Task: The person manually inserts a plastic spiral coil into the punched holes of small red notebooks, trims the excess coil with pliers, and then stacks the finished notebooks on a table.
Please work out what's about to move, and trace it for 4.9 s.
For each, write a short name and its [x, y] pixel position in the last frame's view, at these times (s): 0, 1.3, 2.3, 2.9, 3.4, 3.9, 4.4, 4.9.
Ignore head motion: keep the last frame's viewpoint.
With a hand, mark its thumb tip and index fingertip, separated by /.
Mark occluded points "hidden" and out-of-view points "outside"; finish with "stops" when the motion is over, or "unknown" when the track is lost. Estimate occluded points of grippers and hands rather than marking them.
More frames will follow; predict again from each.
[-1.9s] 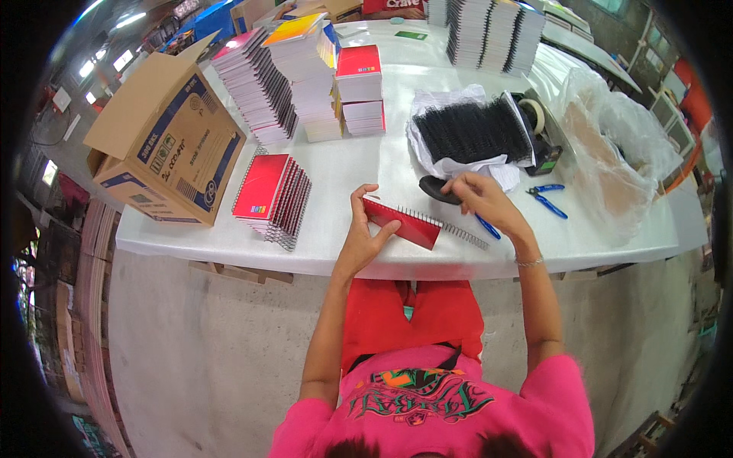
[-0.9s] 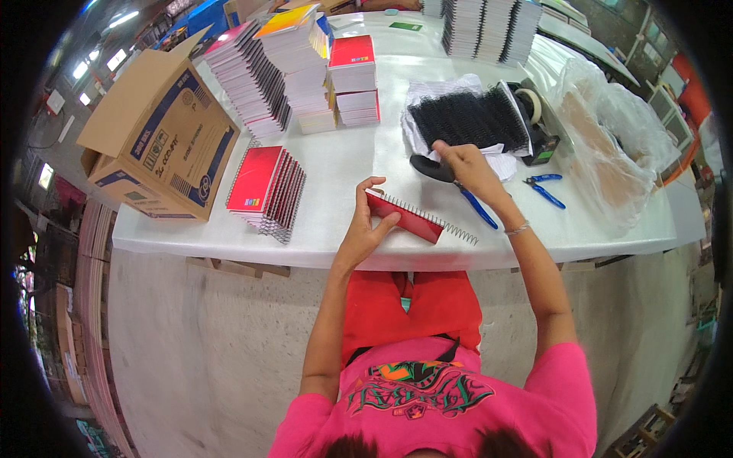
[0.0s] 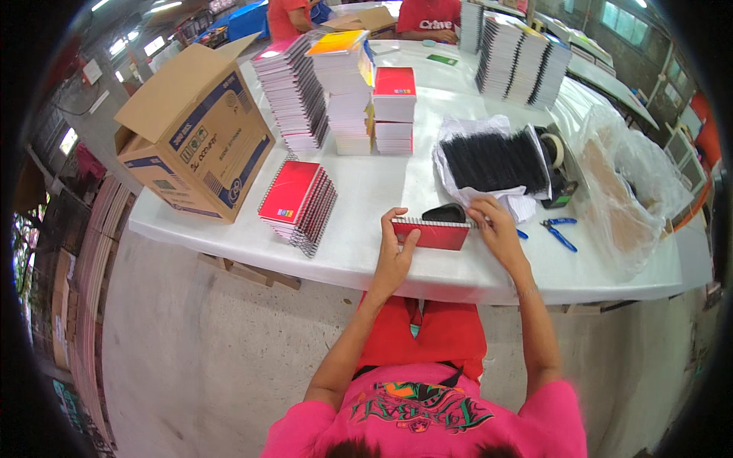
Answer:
small red notebook: [432, 235] [427, 239] [426, 235] [298, 156] [279, 189] [290, 198] [295, 196] [281, 194]
small red notebook: [394, 81] [394, 81] [394, 81] [394, 81] [394, 81] [394, 81] [395, 81] [417, 69]
black rubber pad: [444, 214] [444, 214] [444, 214] [471, 220] [441, 223] [437, 213] stops
blue-handled pliers: [515, 235] [413, 258] [403, 267] [487, 229] [482, 244] stops
black spiral coil: [441, 223] [439, 230] [430, 221] [298, 128] [296, 181] [307, 195] [311, 193] hidden
left hand: [417, 232]/[402, 210] [409, 232]/[412, 220] [398, 241]/[408, 224] [272, 153]/[270, 133] [306, 142]/[325, 144] [318, 158]/[336, 160] [317, 163]/[329, 171] [343, 137]/[348, 120]
right hand: [468, 216]/[472, 208] [414, 274]/[426, 239] [408, 277]/[412, 256] [488, 239]/[493, 216] [450, 240]/[449, 217] [444, 196]/[443, 188] [398, 76]/[412, 84] [423, 82]/[433, 75]

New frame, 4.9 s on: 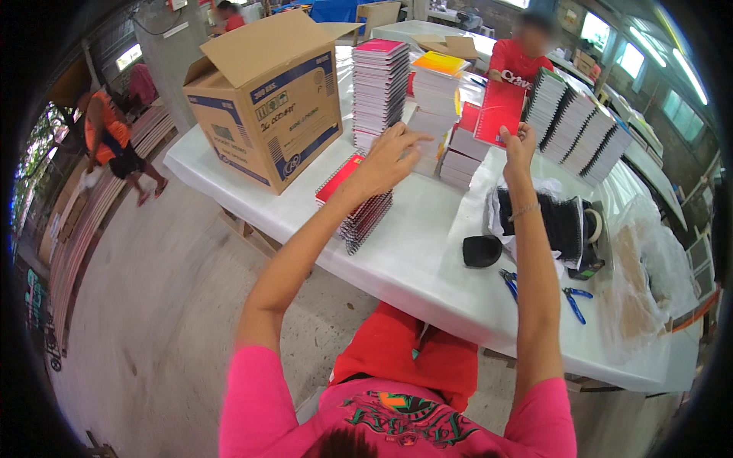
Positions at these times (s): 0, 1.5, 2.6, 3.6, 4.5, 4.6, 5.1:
small red notebook: [500, 112] [446, 263] [444, 262] [439, 259] [445, 263] [445, 264] [438, 265]
black rubber pad: [482, 251] [482, 251] [482, 251] [482, 251] [482, 251] [482, 251] [488, 270]
black spiral coil: hidden hidden [491, 273] [494, 273] [508, 281] [500, 282] [479, 299]
left hand: [420, 152]/[428, 138] [481, 283]/[466, 259] [486, 286]/[475, 273] [487, 284]/[479, 269] [451, 264]/[441, 236] [448, 265]/[436, 240] [445, 275]/[426, 238]
right hand: [500, 125]/[510, 122] [581, 203]/[584, 192] [496, 280]/[494, 271] [495, 278]/[495, 269] [477, 271]/[478, 267] [479, 267]/[475, 264] [496, 268]/[489, 277]

